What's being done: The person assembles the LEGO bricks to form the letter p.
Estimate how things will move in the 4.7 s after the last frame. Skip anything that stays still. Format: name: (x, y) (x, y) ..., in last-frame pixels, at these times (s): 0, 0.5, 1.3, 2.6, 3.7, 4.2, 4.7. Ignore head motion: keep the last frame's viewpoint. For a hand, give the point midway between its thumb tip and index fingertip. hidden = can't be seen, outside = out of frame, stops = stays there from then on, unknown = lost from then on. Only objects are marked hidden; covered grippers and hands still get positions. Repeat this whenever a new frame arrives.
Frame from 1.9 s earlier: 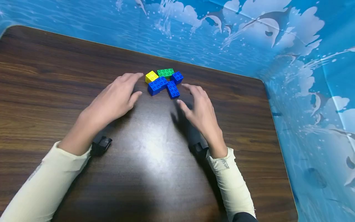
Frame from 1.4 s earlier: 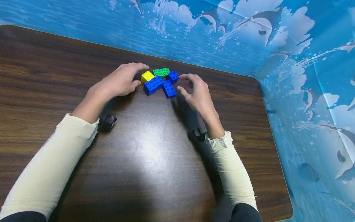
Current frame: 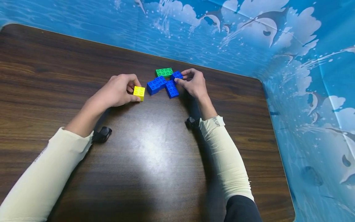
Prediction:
yellow square brick: (139, 93) (142, 101) (142, 102) (142, 105) (143, 107) stops
blue square brick: (177, 76) (180, 78) (174, 77) (144, 96) stops
left hand: (135, 95) (138, 103) (139, 105) (138, 105) (139, 105) (141, 101) (140, 102)
right hand: (175, 77) (178, 77) (173, 78) (143, 94) (141, 98) (141, 98) (146, 95)

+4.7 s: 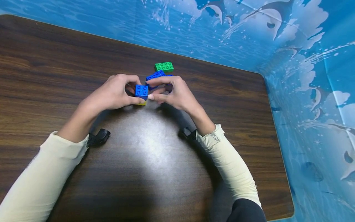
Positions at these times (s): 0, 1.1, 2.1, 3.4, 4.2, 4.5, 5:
long blue brick: (171, 84) (171, 84) (173, 83) (178, 79) (165, 77) (158, 81) (148, 85)
right hand: (144, 90) (173, 81) (171, 85) (178, 79) (165, 78) (158, 82) (148, 85)

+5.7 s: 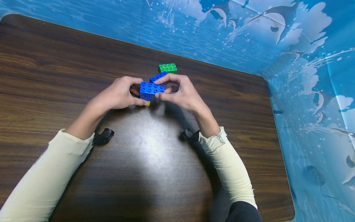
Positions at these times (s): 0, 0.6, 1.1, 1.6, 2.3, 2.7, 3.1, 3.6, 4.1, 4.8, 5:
right hand: (152, 90) (151, 91) (151, 91) (152, 88) (165, 77) (163, 75) (161, 75) (161, 75) (162, 76) (164, 71) (163, 70)

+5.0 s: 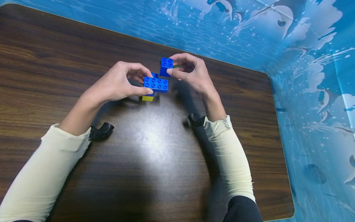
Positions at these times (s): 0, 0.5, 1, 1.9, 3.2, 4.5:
blue square brick: (166, 66) (163, 65) (154, 73) (152, 74) stops
right hand: (165, 65) (162, 64) (153, 72) (151, 75) stops

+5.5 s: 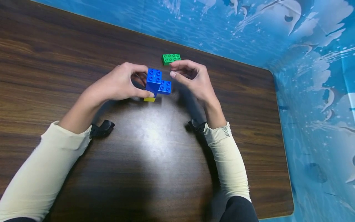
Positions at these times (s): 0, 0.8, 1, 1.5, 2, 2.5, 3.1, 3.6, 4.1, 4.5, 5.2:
blue square brick: hidden (156, 71) (156, 71) (159, 73) (161, 75) (164, 76) (171, 75) (176, 74) (178, 74) (177, 78) (173, 83)
right hand: (167, 70) (156, 73) (154, 73) (153, 77) (154, 78) (160, 79) (169, 76) (174, 75) (178, 75) (176, 79) (172, 84)

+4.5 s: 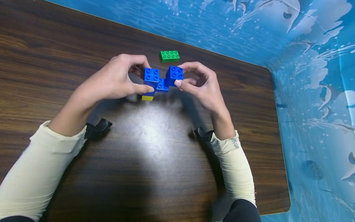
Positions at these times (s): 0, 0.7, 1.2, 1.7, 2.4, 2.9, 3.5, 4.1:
blue square brick: (175, 75) (171, 80) stops
right hand: (174, 76) (170, 81) (170, 82) (170, 80) (176, 61) (179, 51) (176, 50) (170, 55)

